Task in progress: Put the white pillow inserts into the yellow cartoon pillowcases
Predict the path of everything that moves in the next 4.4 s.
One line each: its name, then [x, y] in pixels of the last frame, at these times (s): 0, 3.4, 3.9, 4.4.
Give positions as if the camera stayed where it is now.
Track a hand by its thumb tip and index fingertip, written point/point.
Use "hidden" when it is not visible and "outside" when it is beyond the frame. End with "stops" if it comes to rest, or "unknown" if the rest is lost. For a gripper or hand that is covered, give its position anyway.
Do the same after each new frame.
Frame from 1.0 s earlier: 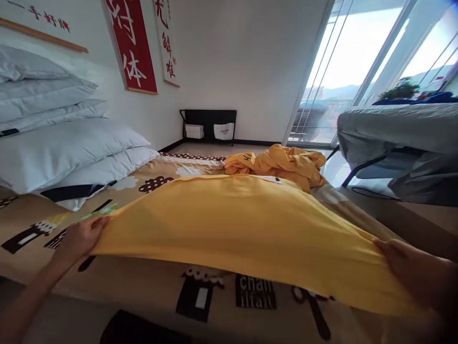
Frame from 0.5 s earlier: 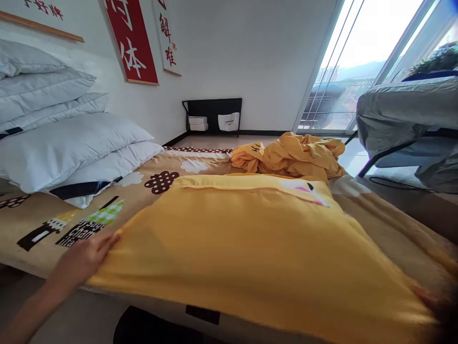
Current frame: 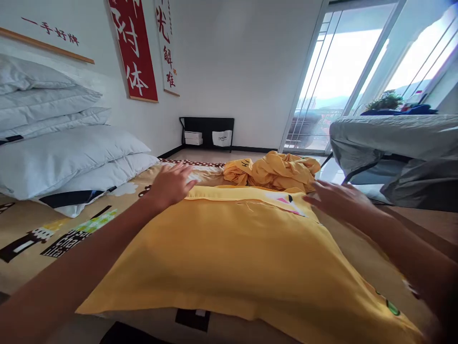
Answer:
pillow in yellow cartoon pillowcase: [240, 250] hidden hidden [231, 245]

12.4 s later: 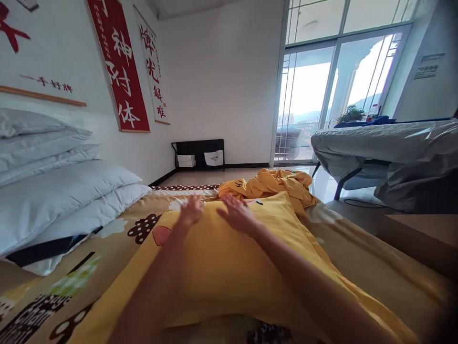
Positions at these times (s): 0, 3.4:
left hand: [205, 206]/[204, 200] [196, 175]/[199, 169]

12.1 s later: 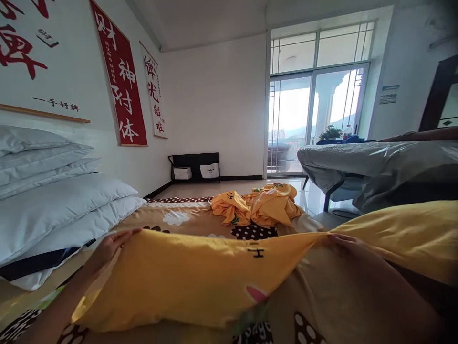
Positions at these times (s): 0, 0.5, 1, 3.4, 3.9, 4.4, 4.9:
empty yellow rabbit pillowcase: [208, 277] [212, 259] [217, 239] [211, 303] stops

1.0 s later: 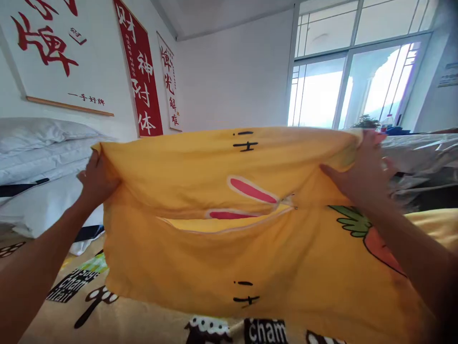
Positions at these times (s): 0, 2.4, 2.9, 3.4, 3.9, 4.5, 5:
empty yellow rabbit pillowcase: [236, 225] [228, 282] stops
left hand: [123, 175]/[104, 149] [184, 255]/[188, 233] [190, 282]/[193, 266] [220, 269]/[222, 253] [211, 270]/[217, 264] [224, 302]/[229, 282] [215, 303]/[217, 282]

